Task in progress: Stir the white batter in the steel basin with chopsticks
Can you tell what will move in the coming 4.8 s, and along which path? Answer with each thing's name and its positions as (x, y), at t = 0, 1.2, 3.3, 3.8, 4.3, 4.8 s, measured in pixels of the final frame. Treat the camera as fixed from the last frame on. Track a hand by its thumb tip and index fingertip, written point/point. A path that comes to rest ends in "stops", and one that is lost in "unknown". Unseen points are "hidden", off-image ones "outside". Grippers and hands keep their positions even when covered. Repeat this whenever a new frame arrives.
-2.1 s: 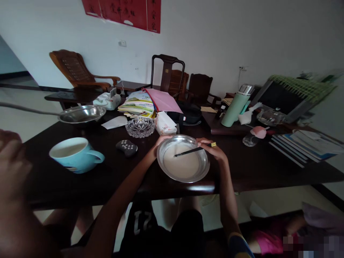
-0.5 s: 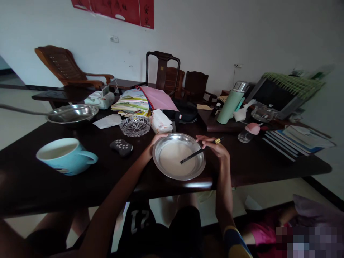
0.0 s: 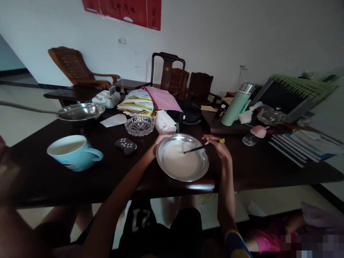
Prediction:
black chopsticks with gold ends: (203, 147) (201, 148) (197, 145) (193, 149) (195, 151) (202, 153)
right hand: (206, 138)/(206, 144) (204, 139)/(202, 145) (199, 139)/(197, 144) (195, 144)/(195, 148) (197, 145)/(196, 150) (202, 143)/(201, 150)

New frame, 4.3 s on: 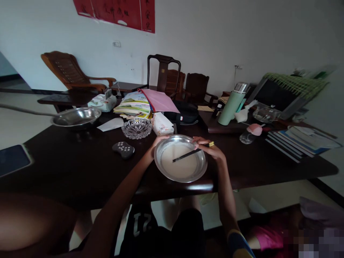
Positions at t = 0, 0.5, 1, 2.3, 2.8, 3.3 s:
black chopsticks with gold ends: (193, 152) (200, 153) (201, 148) (199, 154) (201, 146) (193, 147)
right hand: (195, 146)/(194, 150) (200, 143)/(199, 150) (202, 138)/(201, 146) (201, 143)/(199, 151) (204, 136)/(202, 145) (195, 142)/(194, 146)

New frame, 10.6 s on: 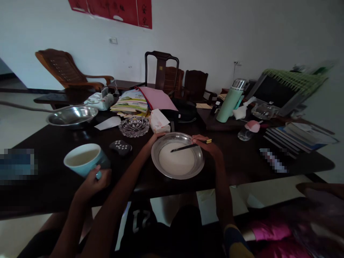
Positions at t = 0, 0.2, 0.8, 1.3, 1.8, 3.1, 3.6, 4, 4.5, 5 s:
black chopsticks with gold ends: (191, 146) (196, 149) (191, 147) (195, 145) (198, 144) (191, 149) (190, 149) (194, 150) (197, 152) (197, 150)
right hand: (194, 141)/(192, 146) (196, 142)/(195, 147) (194, 142)/(193, 147) (196, 140)/(195, 145) (198, 139)/(197, 144) (193, 144)/(192, 148) (190, 144)/(189, 148) (200, 145)/(199, 147) (198, 143)/(196, 149) (198, 141)/(196, 148)

